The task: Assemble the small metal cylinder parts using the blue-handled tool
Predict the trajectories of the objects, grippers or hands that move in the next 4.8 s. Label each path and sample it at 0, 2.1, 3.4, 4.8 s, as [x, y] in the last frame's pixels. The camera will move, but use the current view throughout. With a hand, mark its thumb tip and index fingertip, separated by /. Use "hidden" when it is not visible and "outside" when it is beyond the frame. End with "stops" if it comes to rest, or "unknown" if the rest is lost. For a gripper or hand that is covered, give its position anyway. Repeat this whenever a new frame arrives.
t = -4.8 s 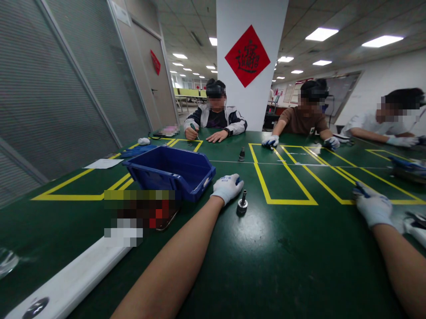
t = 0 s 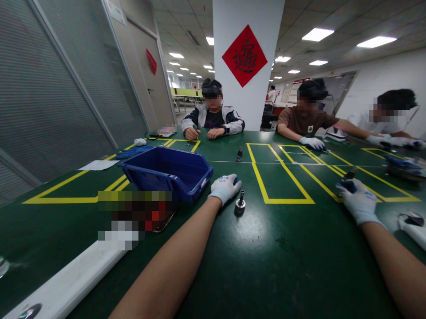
left hand: [242, 182]/[237, 179] [242, 182]/[237, 179] [238, 183]/[237, 182] [248, 191]/[246, 188]

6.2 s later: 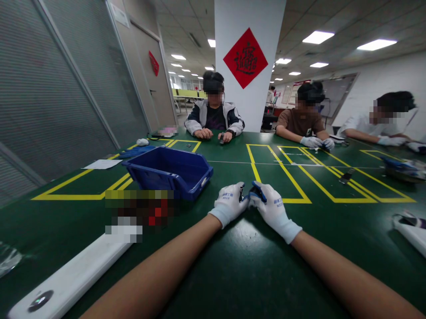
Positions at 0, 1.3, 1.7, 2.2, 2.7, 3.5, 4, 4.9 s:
small black and silver metal cylinder part: [250, 198] [254, 197] [251, 196] [250, 197] [252, 198] [239, 165] [237, 154] [244, 150]
left hand: [249, 198]/[244, 185] [253, 208]/[257, 182] [249, 205]/[252, 179] [250, 206]/[255, 181] [251, 209]/[254, 181] [239, 170]/[233, 160] [238, 161]/[236, 158] [236, 151]/[234, 150]
right hand: [254, 196]/[254, 184] [258, 193]/[257, 187] [253, 200]/[251, 188] [254, 202]/[252, 193] [250, 205]/[251, 190] [239, 166]/[243, 164] [236, 155]/[240, 152] [241, 150]/[242, 145]

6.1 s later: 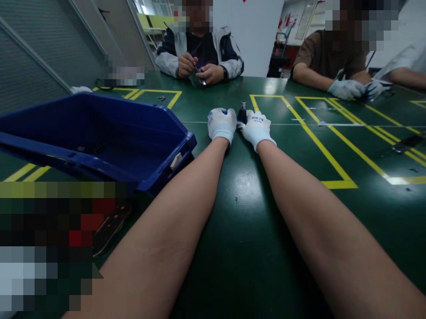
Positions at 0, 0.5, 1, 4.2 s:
small black and silver metal cylinder part: [406, 144] [406, 144] [406, 144] [248, 185]
left hand: [229, 112]/[231, 119] [235, 134]/[234, 144] [248, 152]/[242, 156] [178, 135]/[163, 118]
right hand: [236, 121]/[246, 116] [333, 133]/[346, 130] [391, 151]/[405, 153] [246, 226]/[235, 197]

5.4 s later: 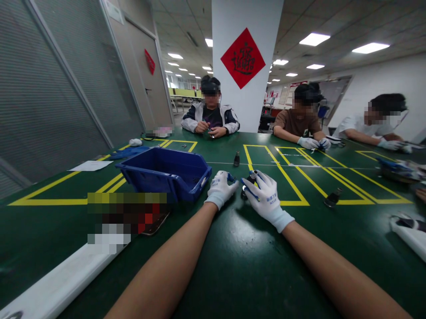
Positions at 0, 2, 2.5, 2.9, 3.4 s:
small black and silver metal cylinder part: [250, 181] [246, 189] stops

